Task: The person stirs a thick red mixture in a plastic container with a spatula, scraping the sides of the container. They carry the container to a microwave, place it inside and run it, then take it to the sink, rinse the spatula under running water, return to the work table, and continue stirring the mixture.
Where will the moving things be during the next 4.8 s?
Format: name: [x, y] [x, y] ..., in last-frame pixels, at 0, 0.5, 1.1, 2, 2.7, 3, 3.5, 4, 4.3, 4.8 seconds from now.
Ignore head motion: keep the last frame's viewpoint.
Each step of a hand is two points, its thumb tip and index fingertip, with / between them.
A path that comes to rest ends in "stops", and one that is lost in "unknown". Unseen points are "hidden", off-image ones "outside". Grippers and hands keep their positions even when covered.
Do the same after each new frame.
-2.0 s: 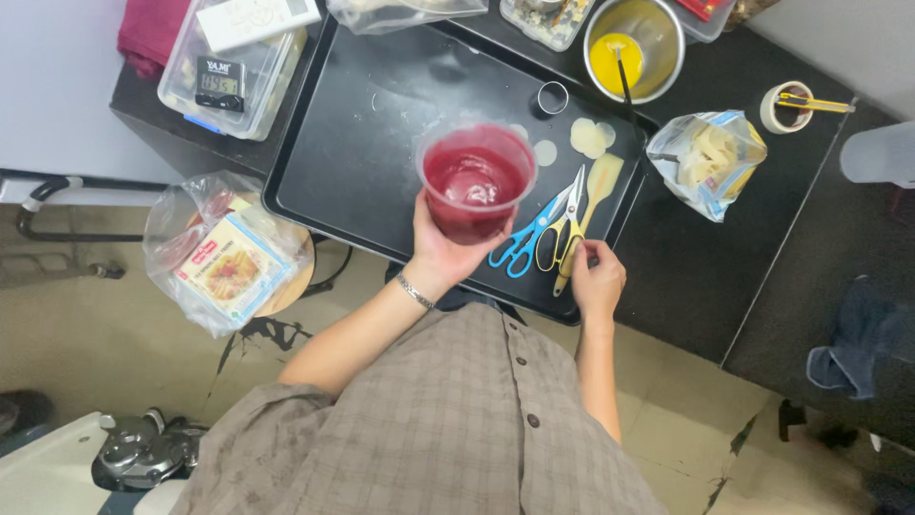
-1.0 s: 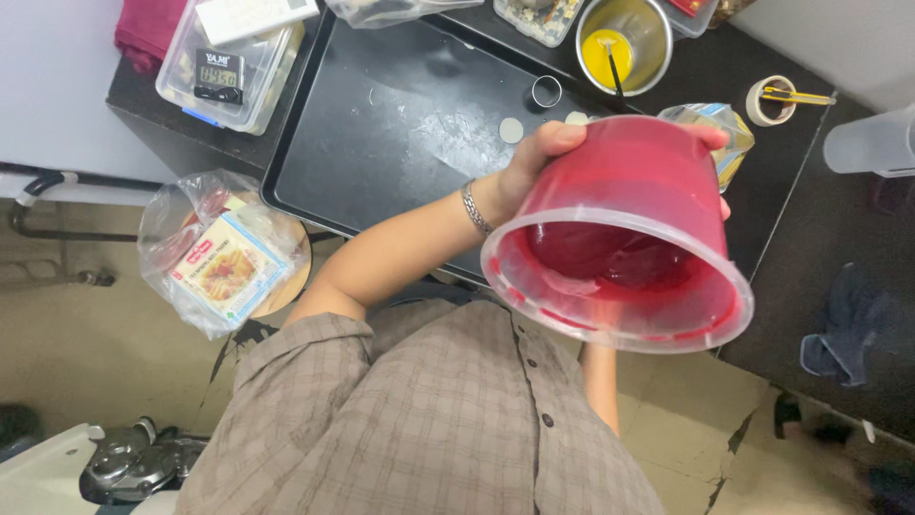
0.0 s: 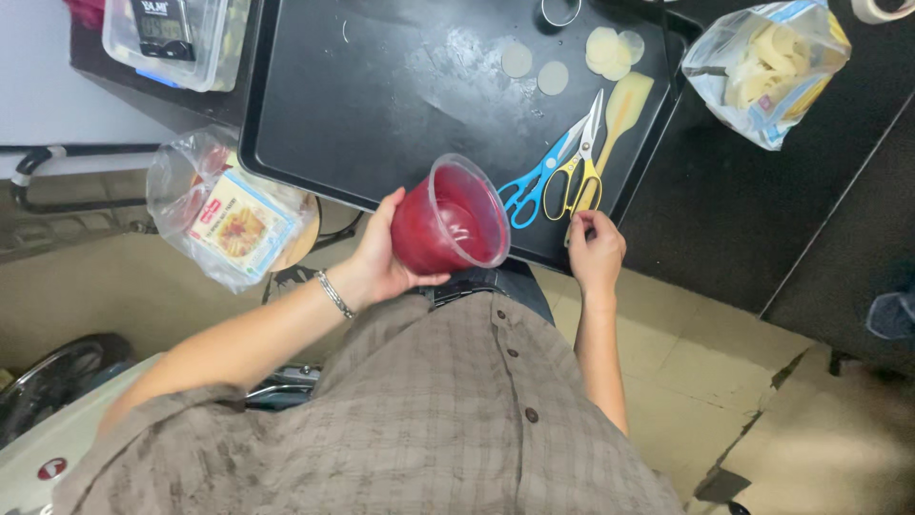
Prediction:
clear plastic container of red mixture: [450, 217] [535, 235] [503, 136] [518, 155] [620, 174] [581, 158] [543, 134] [561, 111] [600, 153] [607, 174]
pale yellow spatula: [605, 153] [605, 153] [636, 128] [749, 176] [710, 143] [661, 103] [614, 177] [580, 249] [538, 260] [593, 148]
left hand: [397, 188]/[444, 206] [502, 220]/[568, 252] [479, 92]/[558, 88] [403, 105]/[494, 58] [509, 92]/[597, 95] [447, 94]/[549, 34] [377, 120]/outside [427, 91]/outside [491, 93]/[580, 32] [528, 84]/[618, 79]
right hand: [576, 217]/[579, 216] [585, 239]/[587, 233] [613, 176]/[625, 178] [737, 185]/[746, 169] unknown

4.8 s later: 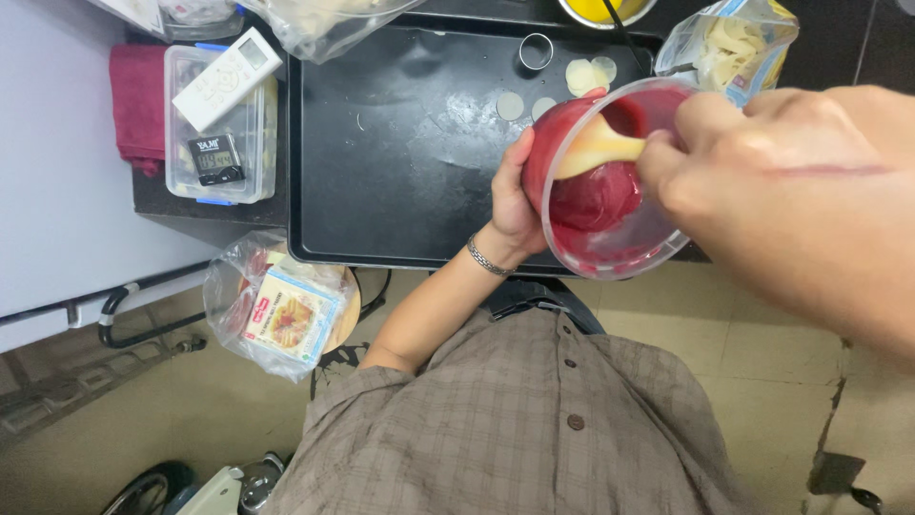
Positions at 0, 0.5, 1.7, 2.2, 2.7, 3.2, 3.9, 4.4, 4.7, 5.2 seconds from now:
clear plastic container of red mixture: [618, 176] [605, 159] [617, 189] [607, 163] [607, 153] [591, 140] [602, 146] [602, 149] [603, 144] [594, 137]
pale yellow spatula: [626, 149] [675, 104] [631, 226] [604, 174] [648, 95] [683, 139] [596, 217] [635, 118] [687, 83] [662, 193]
left hand: [528, 123]/[601, 98] [497, 119]/[568, 75] [525, 124]/[599, 103] [521, 108]/[600, 108] [521, 106]/[579, 101] [488, 98]/[552, 74] [507, 94]/[579, 70] [513, 101]/[575, 88] [507, 99]/[576, 76] [496, 88]/[569, 53]
right hand: [717, 200]/[680, 152] [782, 141]/[796, 137] [657, 255]/[663, 225] [705, 206]/[704, 178] [712, 130]/[729, 55] [753, 190]/[764, 135] [672, 260]/[671, 225] [751, 165]/[700, 93] [771, 126]/[779, 75] [759, 224]/[753, 179]

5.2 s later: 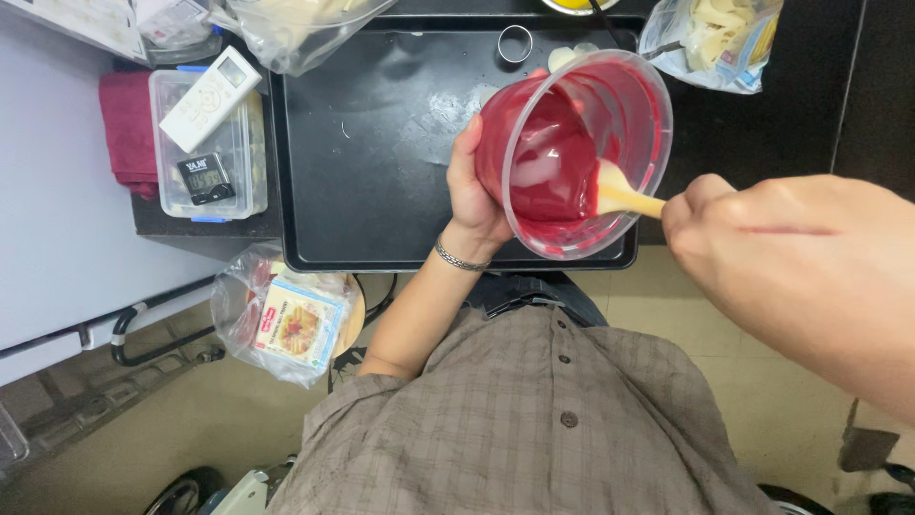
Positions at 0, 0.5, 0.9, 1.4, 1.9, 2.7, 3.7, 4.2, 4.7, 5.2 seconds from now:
clear plastic container of red mixture: [575, 153] [599, 169] [601, 172] [589, 159] [594, 179] [592, 173] [599, 185] [593, 176] [588, 167] [584, 148]
pale yellow spatula: [643, 205] [616, 205] [649, 126] [681, 163] [599, 256] [667, 121] [607, 251] [629, 166] [689, 168] [725, 173]
left hand: [475, 113]/[543, 75] [504, 124]/[573, 109] [505, 129]/[569, 116] [485, 118]/[554, 77] [493, 124]/[567, 89] [489, 127]/[560, 90] [498, 127]/[577, 94] [497, 124]/[568, 106] [489, 125]/[547, 108] [490, 118]/[548, 103]
right hand: [739, 230]/[730, 187] [655, 245]/[663, 210] [767, 167]/[733, 121] [787, 209]/[813, 204] [696, 326]/[677, 285] [770, 170]/[781, 151] [646, 291]/[656, 296] [713, 208]/[677, 149] [777, 210]/[738, 154] [817, 222]/[770, 178]

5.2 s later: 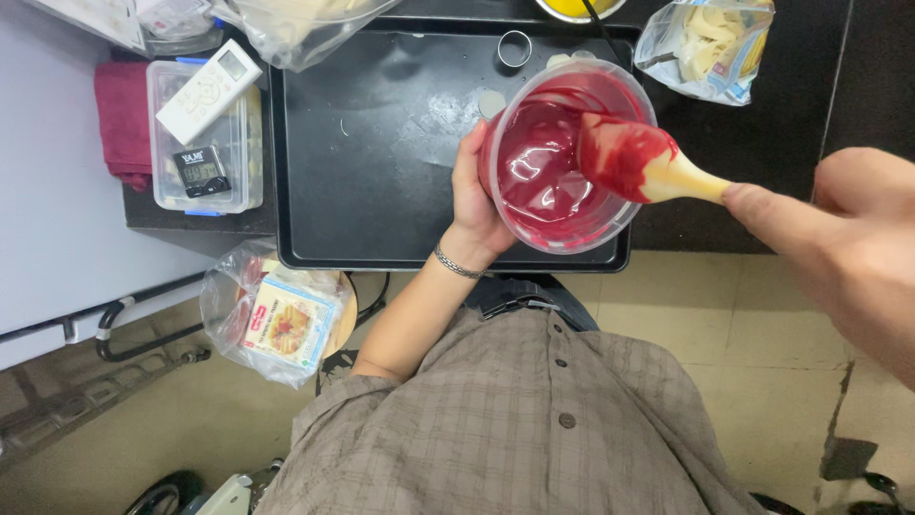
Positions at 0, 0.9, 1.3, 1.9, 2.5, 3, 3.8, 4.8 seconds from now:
clear plastic container of red mixture: [569, 156] [596, 179] [614, 197] [613, 192] [581, 137] [608, 175] [634, 207] [607, 192]
pale yellow spatula: [703, 186] [660, 244] [665, 187] [698, 146] [710, 138] [698, 212] [676, 179] [748, 153]
left hand: [478, 124]/[536, 111] [499, 130]/[560, 124] [518, 142]/[587, 138] [514, 144]/[577, 138] [496, 113]/[553, 101] [519, 117]/[584, 115] [549, 145]/[611, 149] [513, 145]/[577, 144]
right hand: [788, 236]/[746, 193] [782, 284]/[712, 240] [771, 235]/[706, 189] [793, 207]/[737, 139] [803, 193]/[769, 156] [792, 241]/[772, 194] [767, 212]/[728, 141] [834, 191]/[837, 170]

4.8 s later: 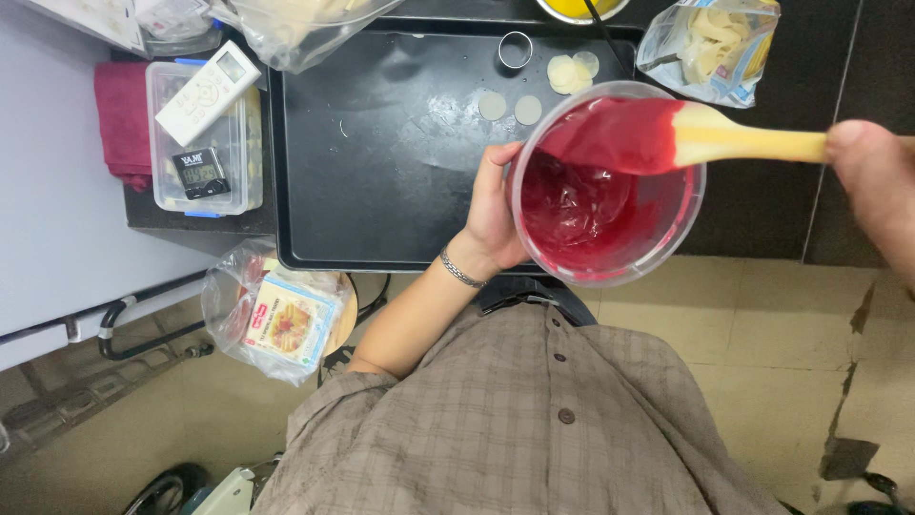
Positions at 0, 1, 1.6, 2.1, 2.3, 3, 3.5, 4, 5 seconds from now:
clear plastic container of red mixture: [608, 185] [629, 209] [626, 199] [596, 197] [583, 186] [606, 180] [610, 176] [597, 170] [600, 184]
pale yellow spatula: [751, 143] [678, 201] [654, 201] [725, 197] [736, 196] [673, 206] [664, 210] [702, 207] [677, 208]
left hand: [512, 138]/[576, 136] [538, 151]/[600, 144] [540, 147]/[599, 155] [501, 137]/[580, 149] [503, 142]/[567, 142] [505, 142]/[565, 135] [524, 145]/[577, 143] [515, 142]/[567, 138] [492, 155]/[571, 98]
right hand: [838, 180]/[842, 160] [770, 233]/[741, 177] [752, 240]/[711, 177] [796, 217]/[817, 234] [801, 224]/[819, 223] [749, 240]/[723, 192] [749, 257]/[709, 206] [780, 239]/[802, 195] [756, 262]/[751, 219]

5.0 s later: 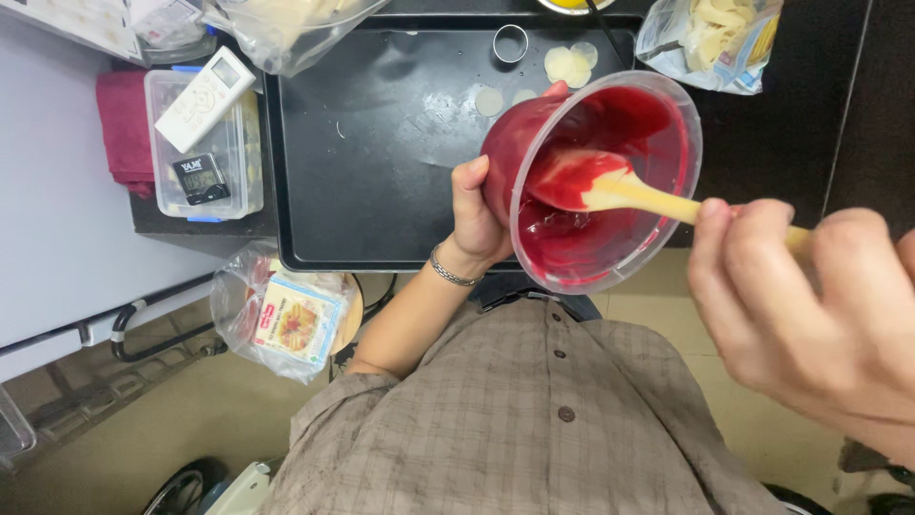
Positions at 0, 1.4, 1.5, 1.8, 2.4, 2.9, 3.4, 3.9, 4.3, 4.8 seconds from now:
clear plastic container of red mixture: [593, 180] [597, 195] [599, 195] [590, 191] [593, 181] [625, 204] [627, 198] [600, 177] [585, 182] [559, 163]
pale yellow spatula: [669, 205] [663, 194] [658, 195] [673, 188] [736, 184] [659, 189] [698, 154] [774, 141] [760, 169] [828, 154]
left hand: [483, 155]/[562, 93] [504, 160]/[572, 117] [505, 160]/[573, 117] [500, 159]/[567, 114] [509, 156]/[566, 129] [539, 159]/[603, 153] [540, 164]/[602, 162] [524, 153]/[584, 149] [504, 150]/[564, 140] [484, 142]/[545, 133]
right hand: [750, 258]/[744, 214] [788, 234]/[714, 175] [770, 234]/[697, 177] [753, 219]/[712, 170] [815, 220]/[790, 155] [726, 209]/[705, 152] [740, 179]/[790, 118] [849, 173]/[877, 144] [861, 190]/[814, 172] [900, 155]/[911, 134]

